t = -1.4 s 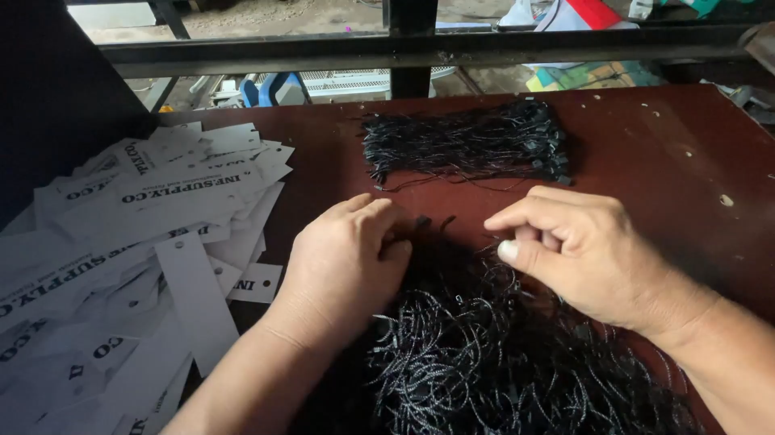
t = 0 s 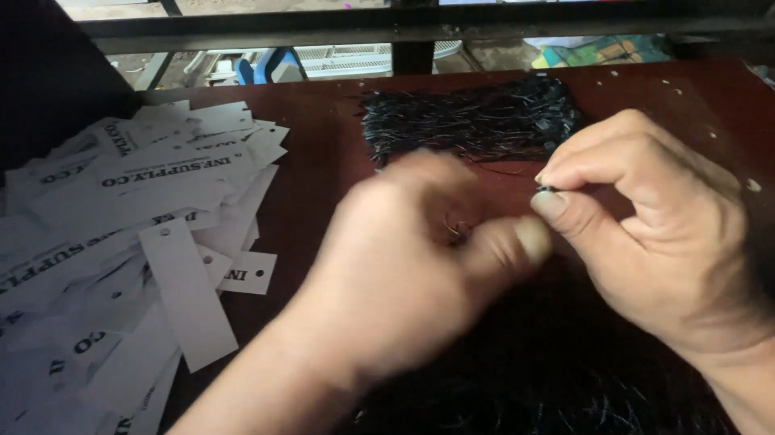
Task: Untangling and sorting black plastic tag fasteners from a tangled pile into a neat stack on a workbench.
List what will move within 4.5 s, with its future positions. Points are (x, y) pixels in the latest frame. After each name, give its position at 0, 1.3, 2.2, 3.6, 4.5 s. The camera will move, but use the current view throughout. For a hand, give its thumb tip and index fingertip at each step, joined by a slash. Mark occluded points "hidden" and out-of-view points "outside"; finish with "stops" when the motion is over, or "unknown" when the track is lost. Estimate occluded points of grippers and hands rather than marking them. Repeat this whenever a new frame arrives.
black string tag fastener: (542, 191) (485, 141) hidden hidden hidden
black string tag fastener: hidden hidden hidden (539, 241) (476, 190)
left hand: (544, 236)/(549, 206) (348, 149)/(360, 148) (405, 203)/(397, 224) (528, 238)/(487, 190) (353, 193)/(344, 200)
right hand: (538, 183)/(555, 184) (615, 129)/(608, 120) (523, 281)/(535, 290) (548, 247)/(538, 234) (599, 182)/(601, 192)

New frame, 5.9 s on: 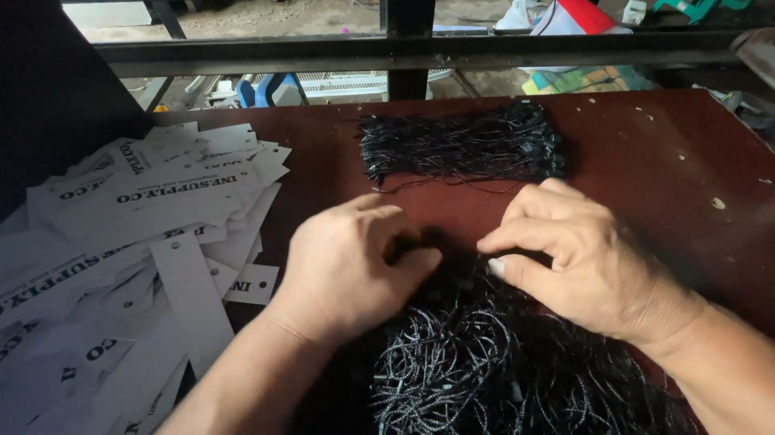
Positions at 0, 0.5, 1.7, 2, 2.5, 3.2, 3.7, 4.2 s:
black string tag fastener: hidden hidden hidden hidden (474, 245) (473, 249) (508, 264) (518, 243)
left hand: (437, 256)/(412, 252) (417, 282)/(410, 268) (469, 279)/(456, 281) (454, 274)/(471, 255) (445, 270)/(450, 262) (442, 260)/(452, 266) (456, 279)/(484, 205) (503, 263)/(468, 301)
right hand: (492, 264)/(481, 251) (495, 253)/(492, 251) (486, 254)/(485, 237) (486, 241)/(475, 234) (483, 247)/(481, 263) (490, 237)/(478, 231) (524, 281)/(529, 262) (538, 256)/(521, 244)

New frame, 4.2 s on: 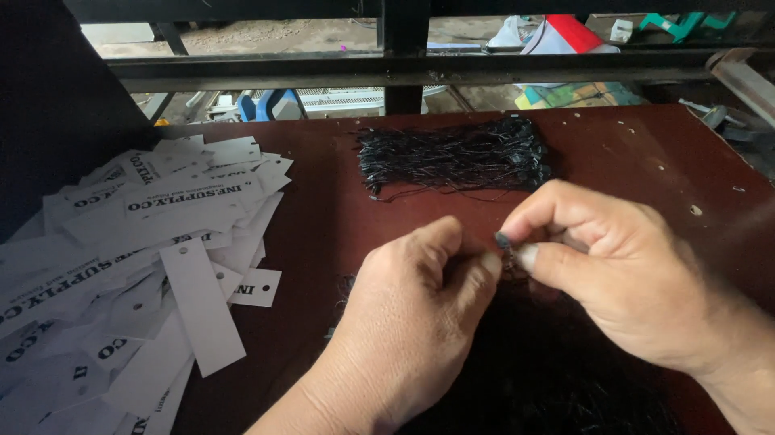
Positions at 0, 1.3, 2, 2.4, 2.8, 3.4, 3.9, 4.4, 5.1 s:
black string tag fastener: (504, 244) (490, 270) (523, 231) (515, 243) (531, 222) (467, 192) (460, 164) hidden hidden
left hand: (489, 261)/(458, 295) (484, 265)/(486, 230) (497, 258)/(487, 282) (451, 291)/(445, 301) (534, 255)/(528, 277) (356, 180)/(368, 199) (361, 170)/(360, 177) (342, 183)/(357, 170) (411, 274)/(399, 276)
right hand: (523, 256)/(508, 246) (480, 289)/(487, 274) (551, 196)/(538, 194) (578, 195)/(574, 192) (545, 186)/(539, 181) (574, 180)/(569, 185) (559, 155)/(549, 164) (573, 166)/(562, 157) (480, 278)/(486, 281)

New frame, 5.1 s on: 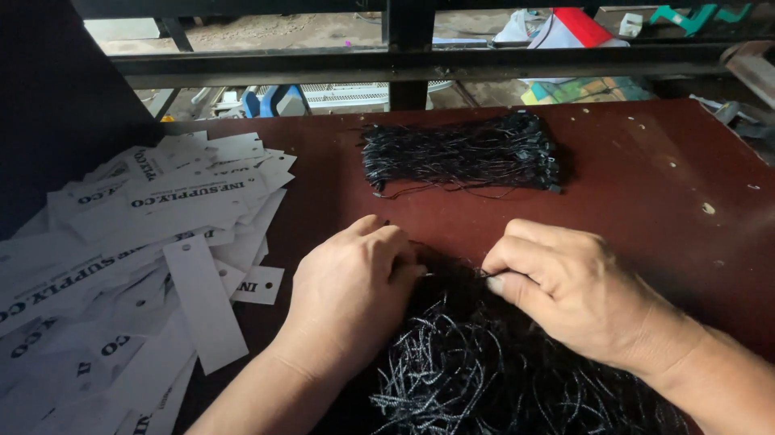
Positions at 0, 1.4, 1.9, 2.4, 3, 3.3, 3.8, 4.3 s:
black string tag fastener: (482, 275) (522, 255) (511, 250) (519, 247) (520, 242) (532, 223) (555, 204) (575, 198)
left hand: (417, 271)/(405, 272) (524, 294)/(477, 271) (433, 294)/(441, 290) (539, 262)/(528, 236) (385, 290)/(398, 294) (535, 232)/(530, 215) (557, 223)/(536, 250) (523, 226)/(519, 235)
right hand: (488, 275)/(494, 278) (544, 249)/(533, 239) (570, 218)/(546, 214) (526, 237)/(524, 221) (589, 190)/(574, 183) (532, 200)/(525, 203) (576, 170)/(568, 163) (632, 175)/(625, 155)

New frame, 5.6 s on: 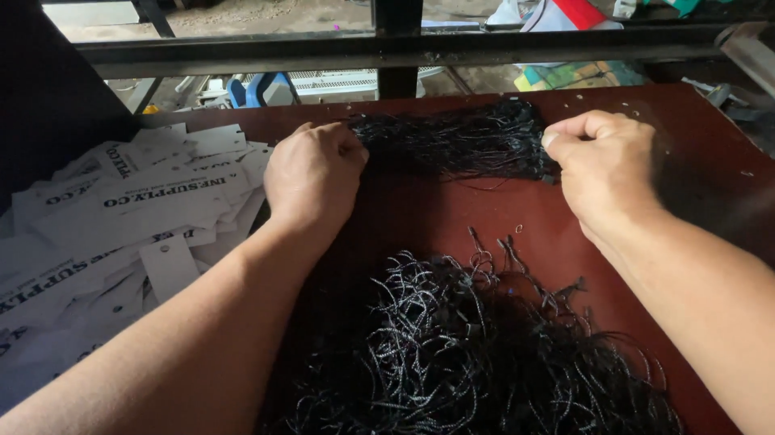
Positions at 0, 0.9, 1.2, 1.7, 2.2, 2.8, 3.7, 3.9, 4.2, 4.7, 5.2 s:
black string tag fastener: hidden hidden hidden hidden hidden (454, 259) (452, 259) (492, 233) (499, 242) (526, 220) (443, 213)
left hand: (359, 153)/(360, 157) (401, 245)/(384, 242) (414, 268)/(398, 264) (407, 259)/(400, 248) (457, 261)/(454, 260) (439, 256)/(433, 258) (391, 251)/(405, 242) (497, 254)/(475, 176) (499, 249)/(474, 273) (495, 224)/(455, 267) (322, 215)/(328, 236)
right hand: (552, 144)/(544, 138) (506, 279)/(500, 276) (499, 286)/(486, 280) (508, 291)/(491, 266) (455, 235)/(457, 244) (458, 278)/(460, 264) (485, 261)/(483, 266) (489, 247)/(489, 228) (502, 244)/(503, 230) (568, 203)/(551, 203) (571, 211)/(555, 203)

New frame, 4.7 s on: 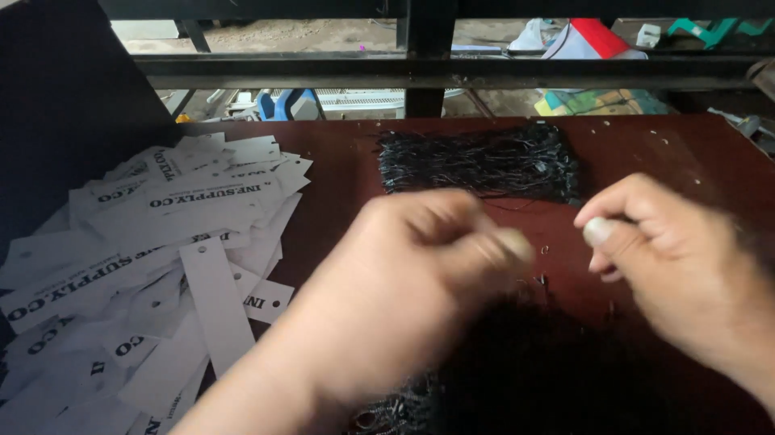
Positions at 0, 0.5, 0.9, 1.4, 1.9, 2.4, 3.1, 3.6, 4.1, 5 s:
black string tag fastener: (557, 242) (471, 231) (485, 193) (481, 164) hidden hidden hidden hidden hidden hidden
left hand: (530, 243)/(490, 283) (355, 227)/(359, 247) (377, 189)/(377, 193) (389, 166)/(389, 163) (398, 211)/(390, 222) (440, 279)/(420, 273) (456, 277)/(431, 281) (548, 310)/(545, 255) (542, 325)/(528, 300) (525, 282)/(490, 306)
right hand: (598, 227)/(580, 226) (599, 235)/(583, 227) (598, 186)/(599, 189) (583, 162)/(579, 162) (595, 232)/(577, 220) (540, 302)/(523, 283) (547, 285)/(545, 287) (548, 309)/(533, 289) (553, 300)/(556, 278) (564, 283)/(557, 283)

